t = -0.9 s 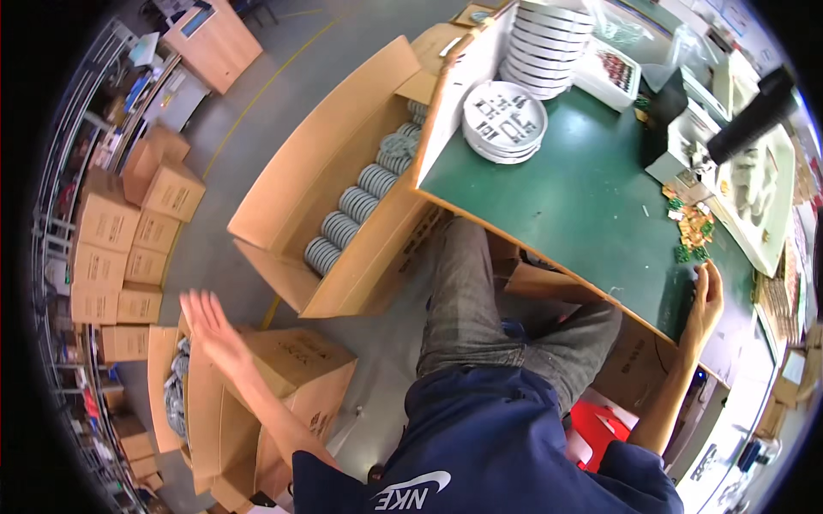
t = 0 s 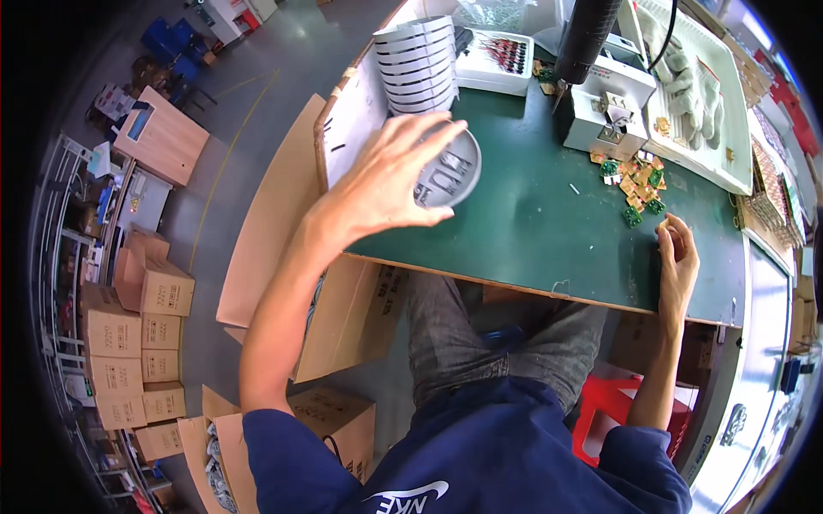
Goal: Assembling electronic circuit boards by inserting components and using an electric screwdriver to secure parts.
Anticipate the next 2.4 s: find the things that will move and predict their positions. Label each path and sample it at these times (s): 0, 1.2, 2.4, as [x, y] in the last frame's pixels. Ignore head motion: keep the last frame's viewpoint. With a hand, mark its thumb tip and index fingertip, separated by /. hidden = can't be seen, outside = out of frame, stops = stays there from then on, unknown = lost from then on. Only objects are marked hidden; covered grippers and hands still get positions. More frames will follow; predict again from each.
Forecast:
round gray plastic housing: [440, 167] [517, 211] [502, 207]
small circuit board: [664, 225] [662, 226] [648, 219]
left hand: [439, 211]/[459, 123] [546, 247]/[526, 167] [500, 217]/[530, 173]
right hand: [663, 230]/[666, 216] [661, 230]/[665, 218] [644, 229]/[658, 201]

